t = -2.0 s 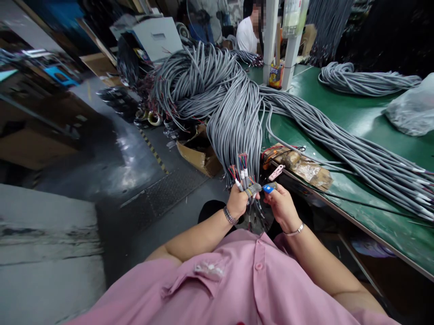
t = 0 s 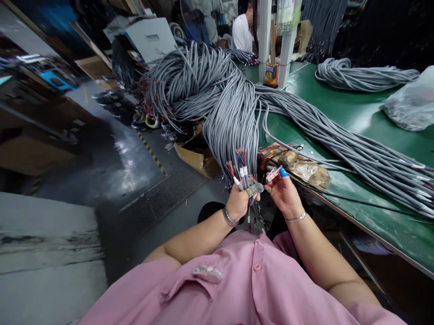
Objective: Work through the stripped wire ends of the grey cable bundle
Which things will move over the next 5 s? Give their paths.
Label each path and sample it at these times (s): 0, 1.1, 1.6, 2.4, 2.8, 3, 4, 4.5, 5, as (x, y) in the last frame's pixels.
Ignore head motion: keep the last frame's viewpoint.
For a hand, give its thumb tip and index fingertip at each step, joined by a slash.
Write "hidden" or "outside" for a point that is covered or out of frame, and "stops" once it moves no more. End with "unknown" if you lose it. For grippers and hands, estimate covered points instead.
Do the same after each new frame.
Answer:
right hand: (282, 169)/(273, 172) (281, 169)/(274, 172) (280, 170)/(274, 172) (284, 169)/(273, 174) (283, 168)/(276, 173) (284, 168)/(277, 174) (281, 170)/(275, 174) (284, 170)/(275, 174) (279, 186)/(273, 189)

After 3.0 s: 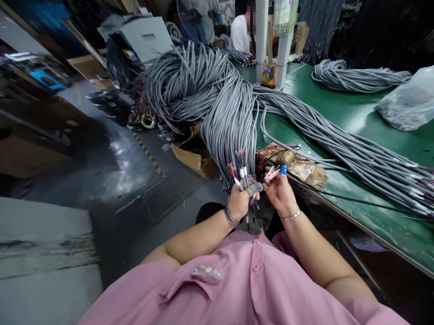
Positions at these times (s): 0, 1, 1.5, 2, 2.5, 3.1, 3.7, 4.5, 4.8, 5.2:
bunch of grey cables with stripped wire ends: (243, 175) (241, 176) (246, 180) (237, 177) (223, 173) (225, 170) (203, 169) (240, 182) (242, 184) (243, 185)
left hand: (260, 184)/(258, 193) (258, 182)/(255, 190) (264, 185)/(259, 190) (251, 187)/(254, 191) (237, 177)/(244, 182) (235, 173)/(244, 176) (206, 168)/(220, 177) (257, 195)/(261, 194) (259, 195)/(258, 200) (259, 199)/(257, 201)
right hand: (282, 168)/(275, 174) (279, 170)/(274, 174) (282, 170)/(273, 174) (277, 186)/(271, 189) (262, 208)/(258, 205) (246, 200)/(248, 200) (252, 202)/(252, 203) (250, 205)/(250, 206) (260, 200)/(257, 199) (260, 195)/(261, 194)

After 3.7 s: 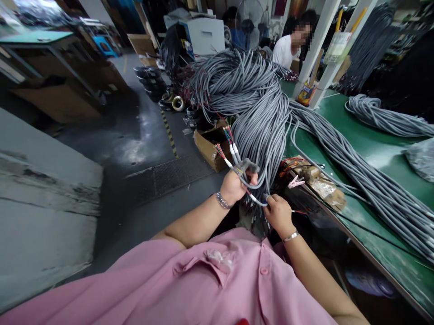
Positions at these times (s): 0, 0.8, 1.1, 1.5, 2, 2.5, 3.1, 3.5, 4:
bunch of grey cables with stripped wire ends: (237, 161) (266, 182) (268, 184) (270, 185) (269, 180) stops
left hand: (249, 160)/(257, 171) (285, 197)/(286, 198) (284, 198)/(281, 203) (283, 202)/(278, 203) (284, 197)/(278, 201) stops
right hand: (267, 204)/(267, 205) (268, 206)/(266, 207) (280, 204)/(276, 202) (286, 198)/(285, 198) (287, 198)/(286, 199) (286, 194)/(285, 195) (284, 192)/(284, 194) (286, 191)/(286, 197) (287, 192)/(286, 196)

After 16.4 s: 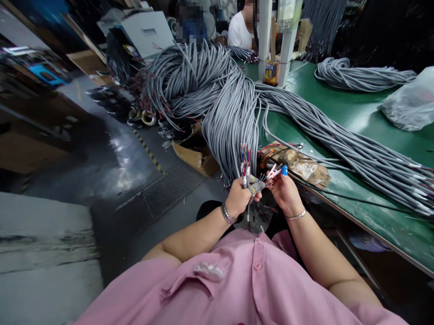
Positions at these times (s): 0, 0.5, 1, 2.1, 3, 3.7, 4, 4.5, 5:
right hand: (283, 168)/(273, 173) (281, 166)/(275, 171) (270, 183)/(267, 185) (263, 187)/(266, 190) (288, 170)/(274, 179) (285, 166)/(273, 174) (283, 167)/(273, 173) (280, 169)/(273, 174) (280, 169)/(273, 172)

